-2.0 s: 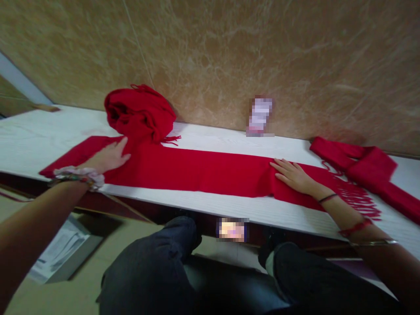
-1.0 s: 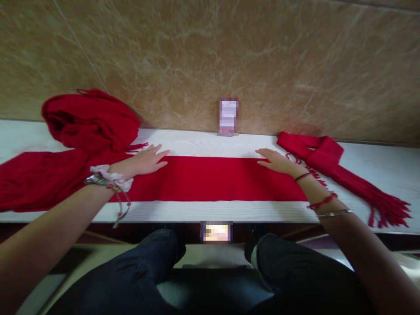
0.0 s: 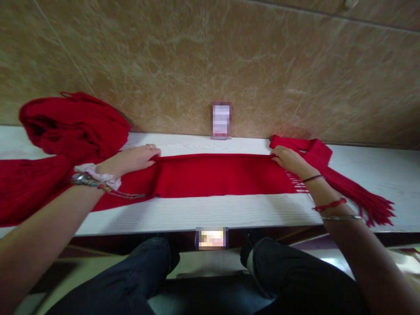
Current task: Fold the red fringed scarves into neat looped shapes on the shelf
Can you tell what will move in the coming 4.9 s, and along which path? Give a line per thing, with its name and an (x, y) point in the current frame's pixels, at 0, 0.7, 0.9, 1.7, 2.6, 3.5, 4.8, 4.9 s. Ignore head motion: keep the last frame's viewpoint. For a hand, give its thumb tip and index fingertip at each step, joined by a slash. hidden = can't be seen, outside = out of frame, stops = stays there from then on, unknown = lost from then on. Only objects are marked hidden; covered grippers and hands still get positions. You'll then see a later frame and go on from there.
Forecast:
red fringed scarf: (176, 177) (171, 187) (171, 181) (172, 182) (172, 182) (164, 183) stops
left hand: (154, 159)/(157, 160) (130, 182)/(138, 180) (129, 172)/(138, 169) (121, 178)/(140, 170) (133, 181)/(155, 176) (206, 189)/(208, 175) (217, 188)/(216, 173) (216, 188)/(215, 173)
right hand: (274, 158)/(269, 158) (292, 188)/(280, 181) (290, 182)/(273, 178) (290, 180)/(272, 178) (297, 175)/(284, 169) (243, 170)/(240, 169) (239, 184)/(231, 172) (237, 188)/(230, 175)

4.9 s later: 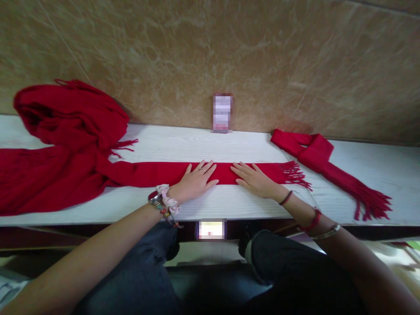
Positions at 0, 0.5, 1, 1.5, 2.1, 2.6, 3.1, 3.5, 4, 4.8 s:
red fringed scarf: (167, 173) (168, 174) (169, 173) (172, 171) (170, 171) (170, 171) (171, 171) (171, 170) (161, 168) (159, 168)
left hand: (216, 181)/(215, 166) (220, 176)/(212, 161) (222, 179)/(221, 165) (223, 183)/(233, 179) (203, 181)/(234, 177) (204, 178)/(233, 175) (225, 181)/(234, 173) (219, 186)/(225, 172) (190, 183)/(201, 173) (174, 177)/(197, 173)
right hand: (237, 181)/(230, 168) (245, 176)/(242, 162) (272, 178)/(266, 175) (280, 178)/(272, 178) (287, 177)/(280, 179) (287, 177)/(280, 179) (265, 169)/(258, 163) (262, 176)/(254, 165) (238, 179)/(231, 166) (242, 179)/(223, 178)

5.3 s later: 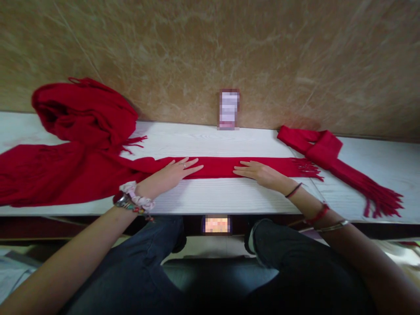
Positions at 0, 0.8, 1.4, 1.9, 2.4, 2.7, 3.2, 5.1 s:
red fringed scarf: (168, 162) (169, 165) (170, 166) (174, 165) (175, 164) (177, 166) (175, 165) (159, 172)
left hand: (181, 172)/(202, 168) (208, 174)/(218, 164) (210, 177)/(219, 170) (207, 177)/(215, 166) (208, 176)/(216, 167) (215, 178)/(221, 166) (215, 180)/(220, 165) (123, 173)/(122, 161)
right hand: (250, 173)/(232, 174) (252, 174)/(234, 176) (245, 165)/(237, 163) (250, 171)/(245, 160) (277, 162)/(274, 154) (244, 172)/(237, 162) (278, 164)/(273, 156) (208, 171)/(194, 170)

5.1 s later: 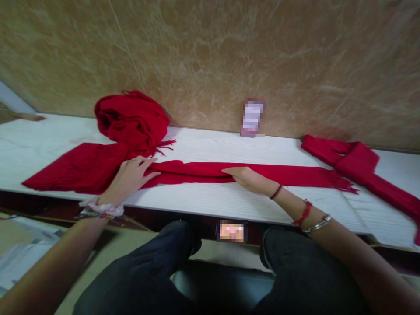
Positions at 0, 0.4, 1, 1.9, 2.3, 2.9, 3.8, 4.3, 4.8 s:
red fringed scarf: (187, 172) (186, 175) (187, 176) (189, 176) (198, 176) (180, 173) stops
right hand: (232, 175)/(218, 173) (231, 180)/(218, 179) (234, 179)/(220, 176) (234, 182)/(220, 180) (231, 181)/(221, 173) (237, 180)/(228, 171) (246, 180)/(241, 169) stops

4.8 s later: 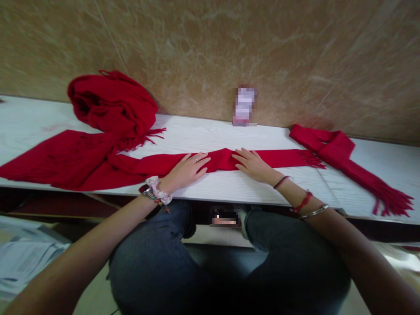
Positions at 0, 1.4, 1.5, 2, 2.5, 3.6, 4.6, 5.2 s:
left hand: (206, 169)/(210, 159) (206, 169)/(210, 160) (204, 170)/(209, 161) (218, 166)/(220, 155) stops
right hand: (236, 165)/(231, 157) (233, 164)/(228, 156) (238, 164)/(232, 156) (236, 163)/(229, 154) (259, 155)/(255, 149) (258, 155)/(255, 148) (254, 154)/(251, 149) (254, 154)/(251, 148)

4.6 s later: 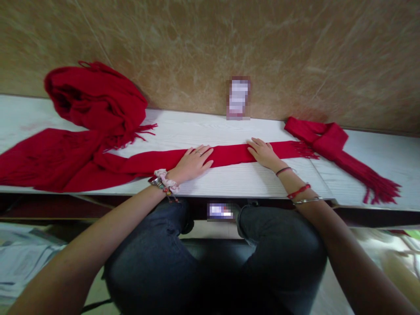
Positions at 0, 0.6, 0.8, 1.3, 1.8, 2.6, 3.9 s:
right hand: (249, 149)/(246, 144) (249, 148)/(245, 143) (249, 148)/(246, 143) (249, 149)/(246, 144) (248, 148)/(245, 143) (232, 159)/(224, 151) (256, 157)/(247, 154)

